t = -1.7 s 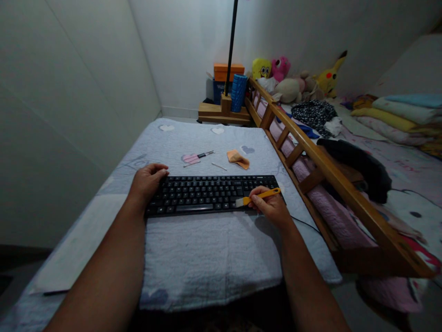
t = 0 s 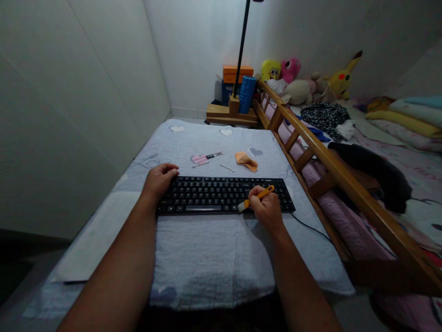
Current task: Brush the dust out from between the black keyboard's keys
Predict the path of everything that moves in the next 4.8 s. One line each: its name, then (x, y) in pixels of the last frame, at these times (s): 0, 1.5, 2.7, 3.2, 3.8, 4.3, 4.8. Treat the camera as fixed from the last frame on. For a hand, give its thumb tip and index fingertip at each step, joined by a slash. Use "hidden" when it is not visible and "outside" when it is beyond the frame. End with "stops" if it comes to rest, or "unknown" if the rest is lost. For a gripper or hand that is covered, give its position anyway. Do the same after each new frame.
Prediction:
small yellow-handled brush: (256, 198) (248, 199) (268, 195) (233, 203) (232, 203) (224, 205) (237, 202)
right hand: (252, 198)/(250, 203) (242, 198)/(241, 201) (262, 194)/(260, 200) (226, 206)/(225, 206) (226, 204)/(225, 206) (217, 210)/(216, 207) (234, 202)/(233, 206)

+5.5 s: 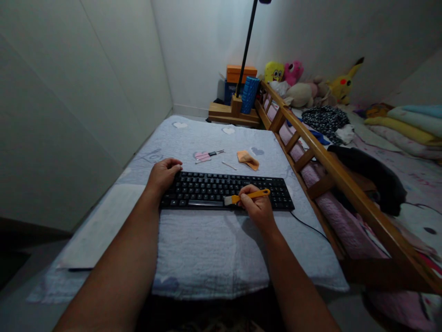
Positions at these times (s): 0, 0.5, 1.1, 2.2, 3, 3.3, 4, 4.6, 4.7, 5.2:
small yellow-handled brush: (247, 196) (259, 195) (271, 193) (235, 194) (231, 195) (229, 196) (235, 196) (244, 195) (240, 197) (259, 193)
right hand: (242, 196)/(240, 199) (258, 193)/(256, 199) (265, 191)/(263, 193) (230, 193)/(229, 194) (228, 196)/(227, 195) (227, 197)/(225, 199) (233, 197)/(231, 198) (242, 195)/(238, 195) (237, 197)/(233, 198) (255, 192)/(251, 194)

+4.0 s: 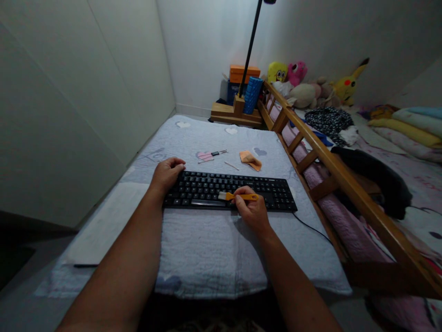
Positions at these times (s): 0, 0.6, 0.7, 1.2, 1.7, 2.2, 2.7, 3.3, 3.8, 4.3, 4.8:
small yellow-handled brush: (238, 196) (247, 196) (243, 198) (262, 194) (250, 195) (267, 193) (262, 194) (275, 192) (233, 197) (227, 197) (237, 196)
right hand: (236, 197)/(234, 198) (245, 195)/(241, 195) (240, 197)/(236, 198) (258, 193)/(254, 195) (246, 195)/(245, 198) (265, 192)/(263, 194) (259, 193)/(257, 195) (270, 190)/(268, 191) (228, 198)/(228, 196) (223, 199)/(221, 198) (232, 197)/(231, 197)

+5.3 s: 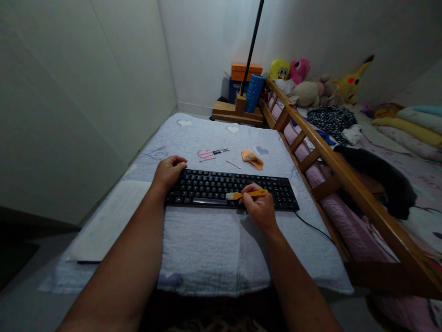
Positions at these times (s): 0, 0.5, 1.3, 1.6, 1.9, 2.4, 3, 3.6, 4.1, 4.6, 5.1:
small yellow-handled brush: (247, 195) (262, 193) (279, 192) (260, 188) (239, 189) (228, 184) (238, 185) (242, 186) (236, 186) (253, 184) (255, 183)
right hand: (244, 194)/(242, 196) (260, 193)/(257, 195) (276, 191)/(272, 194) (256, 187)/(255, 187) (234, 188)/(234, 188) (223, 182)/(224, 183) (233, 185)/(233, 186) (240, 186)/(238, 189) (233, 185)/(232, 186) (252, 183)/(250, 187) (254, 183)/(251, 184)

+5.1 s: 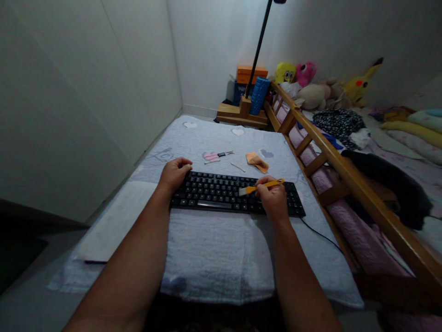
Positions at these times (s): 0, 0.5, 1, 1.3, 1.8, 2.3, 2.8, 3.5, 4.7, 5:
small yellow-handled brush: (261, 187) (271, 187) (272, 188) (280, 187) (280, 187) (238, 187) (236, 187) (238, 186) (250, 185) (248, 186)
right hand: (260, 187)/(256, 188) (270, 185)/(268, 189) (270, 186)/(268, 190) (277, 185)/(275, 189) (277, 184)/(275, 188) (235, 186)/(236, 186) (233, 187)/(233, 186) (236, 187)/(235, 187) (246, 185)/(244, 187) (245, 187)/(243, 188)

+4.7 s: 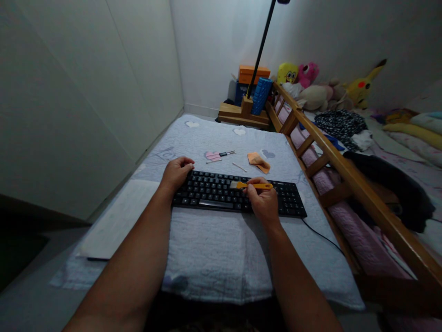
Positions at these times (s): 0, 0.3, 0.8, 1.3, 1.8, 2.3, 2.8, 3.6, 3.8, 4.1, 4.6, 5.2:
small yellow-handled brush: (252, 185) (250, 186) (262, 186) (258, 187) (259, 186) (264, 187) (262, 186) (259, 187) (267, 187) (275, 186) (274, 186) (270, 186)
right hand: (248, 185)/(246, 187) (247, 186)/(245, 188) (260, 185)/(258, 187) (257, 187)/(254, 190) (258, 186)/(255, 188) (263, 187)/(260, 190) (261, 187)/(258, 188) (258, 187)/(255, 188) (266, 185)/(264, 188) (274, 184)/(271, 187) (273, 185)/(271, 187) (270, 186)/(267, 187)

